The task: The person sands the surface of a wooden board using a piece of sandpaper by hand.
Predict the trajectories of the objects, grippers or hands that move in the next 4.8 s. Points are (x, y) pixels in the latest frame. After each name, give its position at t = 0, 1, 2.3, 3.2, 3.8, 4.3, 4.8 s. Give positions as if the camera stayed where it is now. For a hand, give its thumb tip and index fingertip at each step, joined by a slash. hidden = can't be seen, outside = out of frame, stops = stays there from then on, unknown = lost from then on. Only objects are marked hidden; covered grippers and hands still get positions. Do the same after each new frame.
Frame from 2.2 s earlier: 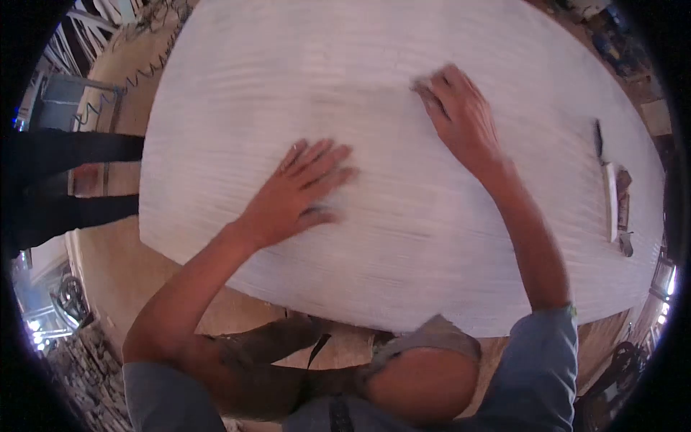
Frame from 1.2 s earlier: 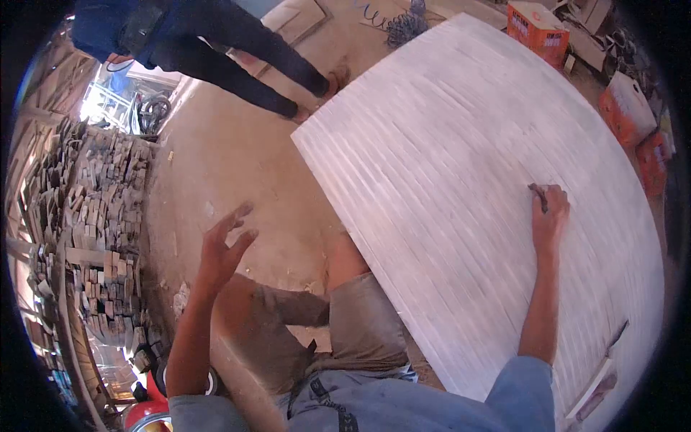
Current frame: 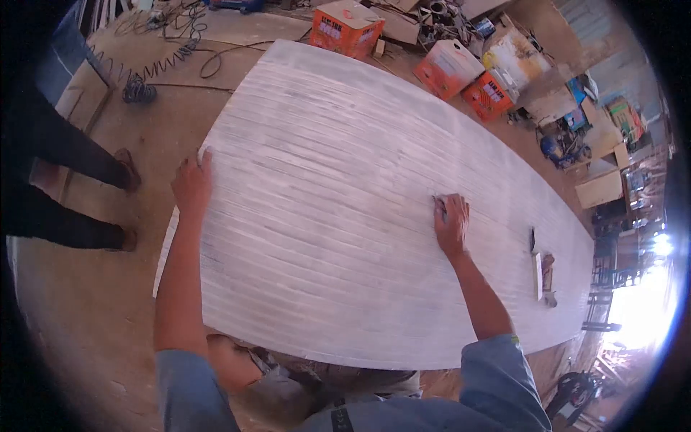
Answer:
small folded piece of dark sandpaper: (441, 204) (483, 198) (222, 93) (311, 107) (365, 127) (310, 101) (439, 150)
left hand: (209, 155)/(194, 156) (204, 150)/(190, 163) (213, 125)/(210, 144) stops
right hand: (438, 206)/(441, 201) (479, 201)/(478, 196) (226, 96)/(223, 91) (309, 110)/(307, 107) (367, 132)/(360, 126) (313, 103)/(310, 102) (435, 153)/(433, 150)

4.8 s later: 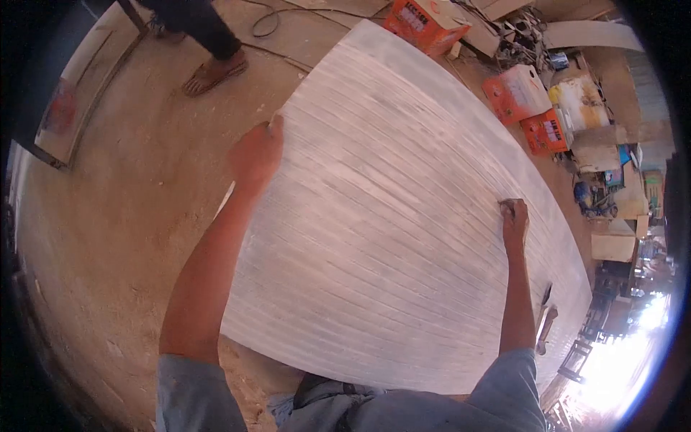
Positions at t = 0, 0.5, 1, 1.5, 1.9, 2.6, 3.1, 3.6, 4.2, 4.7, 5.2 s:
small folded piece of dark sandpaper: (507, 205) (326, 64) (446, 147) (420, 125) (446, 136) (515, 203) (312, 51) (511, 191) (371, 68) (437, 115) (446, 121)
right hand: (503, 206)/(502, 202) (333, 69)/(332, 64) (442, 149)/(442, 143) (404, 119)/(405, 113) (442, 137)/(442, 133) (510, 204)/(510, 199) (318, 55)/(324, 53) (507, 192)/(507, 188) (365, 70)/(370, 65) (431, 117)/(433, 112) (441, 124)/(442, 119)

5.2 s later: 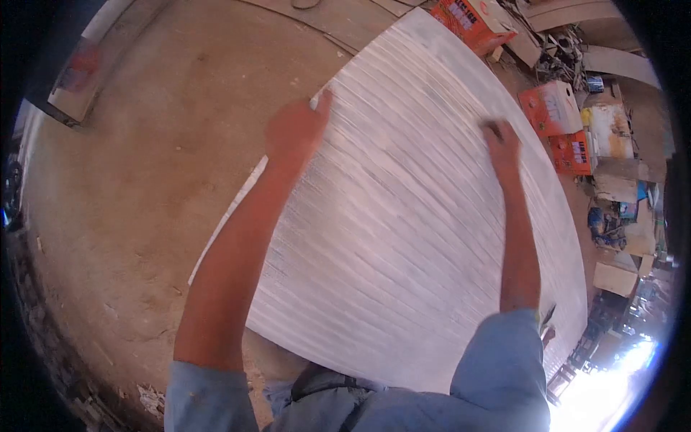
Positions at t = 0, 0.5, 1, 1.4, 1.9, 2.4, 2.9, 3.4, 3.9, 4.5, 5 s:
small folded piece of dark sandpaper: (491, 127) (473, 96) (529, 174) (434, 57) (531, 177) (407, 26) (549, 197) (396, 20) (550, 200) (390, 21) (560, 248)
right hand: (486, 129)/(487, 124) (469, 95)/(473, 90) (525, 174)/(525, 169) (427, 59)/(429, 52) (526, 179)/(527, 172) (403, 28)/(406, 21) (544, 197)/(545, 192) (392, 20)/(394, 19) (545, 201)/(545, 196) (396, 24)/(401, 21) (558, 245)/(559, 242)

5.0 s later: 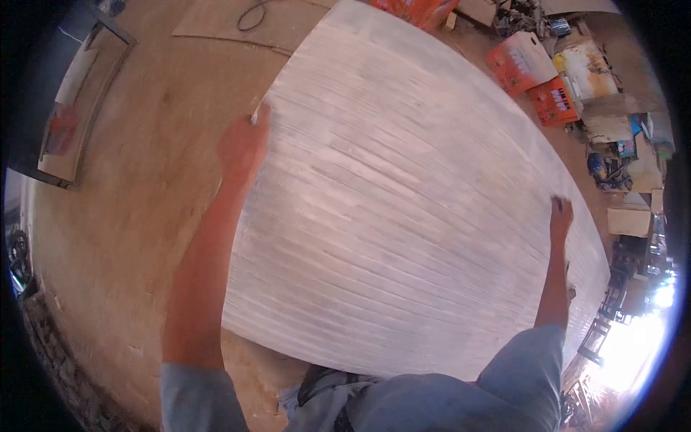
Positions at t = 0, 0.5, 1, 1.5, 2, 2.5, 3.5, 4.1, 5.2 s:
small folded piece of dark sandpaper: (557, 202) (510, 283) (471, 319) (431, 363) (483, 365) (465, 359) (468, 362) (501, 364) (502, 368)
left hand: (267, 106)/(248, 123) (325, 151)/(295, 115) (471, 346)/(466, 314) (426, 366)/(435, 362) (479, 367)/(488, 363) (462, 360)/(469, 357) (466, 363)/(473, 360) (498, 365)/(503, 364) (500, 369)/(504, 368)
right hand: (554, 199)/(556, 196) (505, 290)/(514, 279) (461, 319)/(470, 310) (526, 350)/(534, 347) (529, 346)/(535, 344) (528, 358)/(537, 355) stops

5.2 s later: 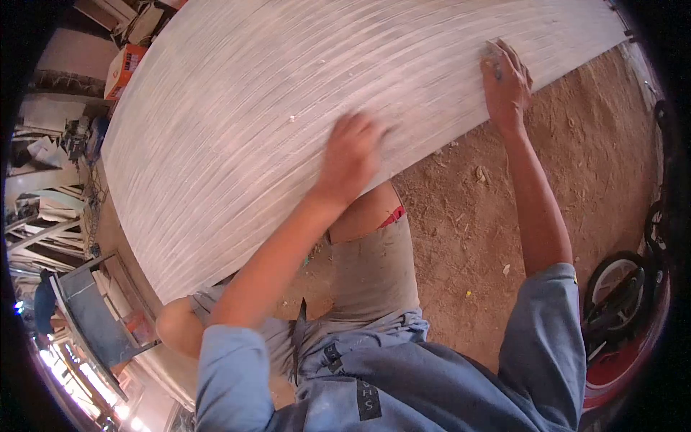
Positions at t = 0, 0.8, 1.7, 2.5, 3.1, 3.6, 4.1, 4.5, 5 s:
small folded piece of dark sandpaper: (382, 132) (452, 92) (395, 136) (352, 170) (395, 134) (337, 200) (241, 259) (388, 166) (250, 255)
left hand: (383, 137)/(389, 126) (446, 101)/(450, 89) (381, 155)/(387, 141) (348, 175)/(355, 163) (385, 145)/(387, 136) (332, 207)/(337, 194) (239, 264)/(238, 254) (379, 181)/(386, 167) (253, 259)/(251, 251)

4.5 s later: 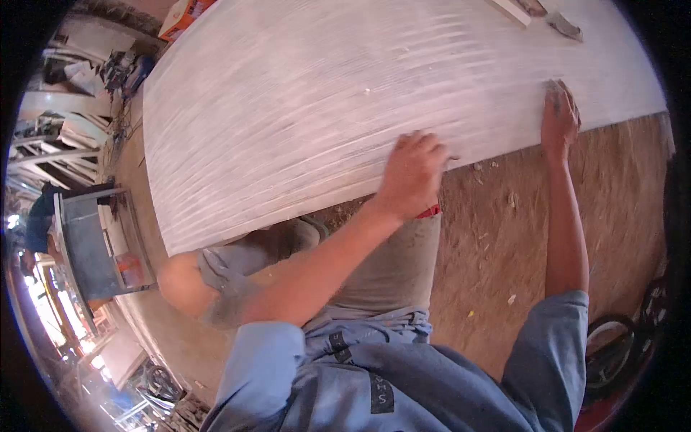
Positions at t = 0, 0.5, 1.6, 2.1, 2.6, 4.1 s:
small folded piece of dark sandpaper: (448, 159) (282, 214) (493, 147) (525, 136) (512, 126) (448, 132)
left hand: (437, 170)/(446, 159) (284, 220)/(286, 210) (486, 156)/(494, 142) (515, 141)/(520, 132) (509, 131)/(514, 123) (448, 131)/(453, 130)
right hand: (550, 95)/(558, 82) (552, 94)/(557, 80) (571, 90)/(580, 81) (572, 90)/(580, 82) (577, 92)/(581, 83) (577, 99)/(582, 93)

